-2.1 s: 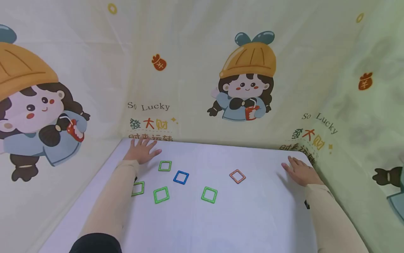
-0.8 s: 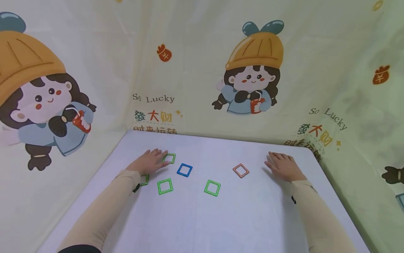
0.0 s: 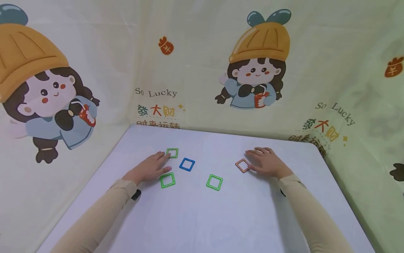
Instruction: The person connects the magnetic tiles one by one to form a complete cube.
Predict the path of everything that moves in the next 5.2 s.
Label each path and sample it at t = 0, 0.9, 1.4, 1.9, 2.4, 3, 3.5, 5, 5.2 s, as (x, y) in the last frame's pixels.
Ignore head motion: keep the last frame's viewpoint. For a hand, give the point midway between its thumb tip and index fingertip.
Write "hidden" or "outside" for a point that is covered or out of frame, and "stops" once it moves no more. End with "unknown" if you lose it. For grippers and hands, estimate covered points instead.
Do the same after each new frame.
green square magnetic tile: (167, 180) (167, 180) (169, 181) (170, 181) (174, 185) (180, 188) (185, 193) (216, 201) (217, 201)
red and blue square magnetic tile: (243, 165) (243, 165) (244, 165) (246, 166) (249, 165) (252, 165) (251, 164) (248, 168) (248, 169)
left hand: (169, 163) (168, 178) (169, 183) (169, 184) (172, 188) (177, 192) (182, 197) (213, 205) (214, 205)
right hand: (248, 161) (244, 165) (244, 168) (248, 170) (250, 168) (253, 167) (252, 166) (250, 169) (250, 170)

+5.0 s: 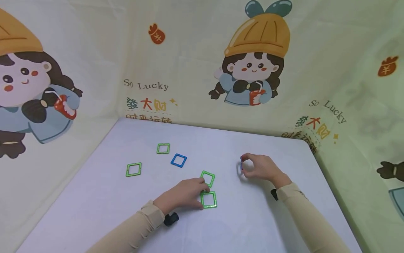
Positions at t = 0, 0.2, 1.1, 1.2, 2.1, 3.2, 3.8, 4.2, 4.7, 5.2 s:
red and blue square magnetic tile: (242, 166) (242, 167) (239, 169) (239, 170) (234, 177) (226, 193) (223, 196) (222, 197) stops
right hand: (243, 167) (243, 167) (240, 171) (240, 172) (235, 179) (226, 194) (224, 197) (223, 198) stops

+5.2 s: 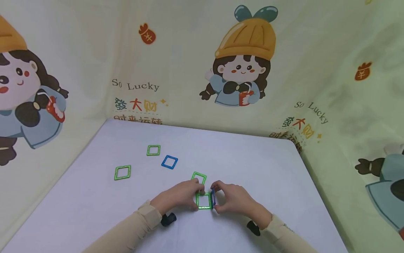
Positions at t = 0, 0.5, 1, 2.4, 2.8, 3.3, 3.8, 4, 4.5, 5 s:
left hand: (201, 205) (202, 202) (199, 180) (199, 171) (200, 172) (201, 177) (201, 179) (201, 180) (202, 183) (201, 184)

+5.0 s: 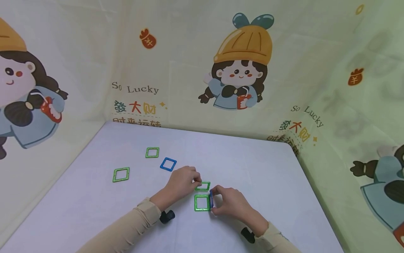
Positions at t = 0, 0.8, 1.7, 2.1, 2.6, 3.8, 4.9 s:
green square magnetic tile: (203, 203) (203, 203) (202, 203) (202, 200) (204, 197) (204, 189) (204, 189)
red and blue square magnetic tile: (211, 200) (212, 200) (211, 199) (211, 198) (213, 194) (209, 193) (207, 193)
green square magnetic tile: (203, 186) (203, 192) (203, 192) (204, 189) (208, 185) (213, 184) (212, 184)
blue square magnetic tile: (169, 164) (169, 164) (169, 164) (169, 164) (169, 164) (169, 166) (181, 160)
left hand: (200, 185) (200, 191) (201, 191) (201, 188) (187, 177) (159, 167) (177, 162)
right hand: (211, 205) (211, 202) (209, 192) (210, 192) (214, 189) (214, 193) (214, 194)

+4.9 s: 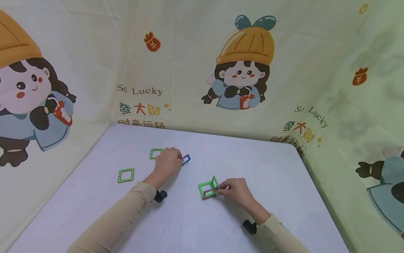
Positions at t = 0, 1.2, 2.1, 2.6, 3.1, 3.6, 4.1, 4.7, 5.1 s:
green square magnetic tile: (206, 190) (207, 189) (207, 189) (209, 188) (209, 188) (208, 187) (208, 188) (214, 181) (214, 181)
red and blue square magnetic tile: (210, 193) (211, 193) (210, 193) (211, 191) (211, 191) (211, 191) (211, 191) (213, 183) (214, 183)
green square magnetic tile: (215, 184) (216, 184) (215, 184) (216, 182) (216, 181) (216, 181) (215, 181) (222, 178) (223, 177)
blue square magnetic tile: (184, 160) (201, 173) (204, 175) (210, 177) (210, 177) (207, 177) (206, 178) (215, 172) (215, 172)
left hand: (180, 162) (196, 174) (199, 177) (204, 178) (205, 178) (201, 174) (140, 161) (119, 173) (119, 172)
right hand: (217, 194) (217, 194) (217, 194) (218, 192) (217, 192) (219, 175) (213, 178) (222, 175) (221, 174)

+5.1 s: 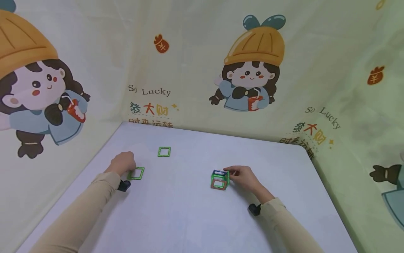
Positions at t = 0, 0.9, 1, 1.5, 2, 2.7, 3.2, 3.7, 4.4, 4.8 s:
green square magnetic tile: (136, 173) (163, 169) (166, 169) (175, 171) (190, 173) (206, 181) stops
left hand: (128, 169) (160, 162) (163, 163) (174, 163) (190, 166) (207, 175) (211, 174) (212, 186) (208, 185) (164, 153)

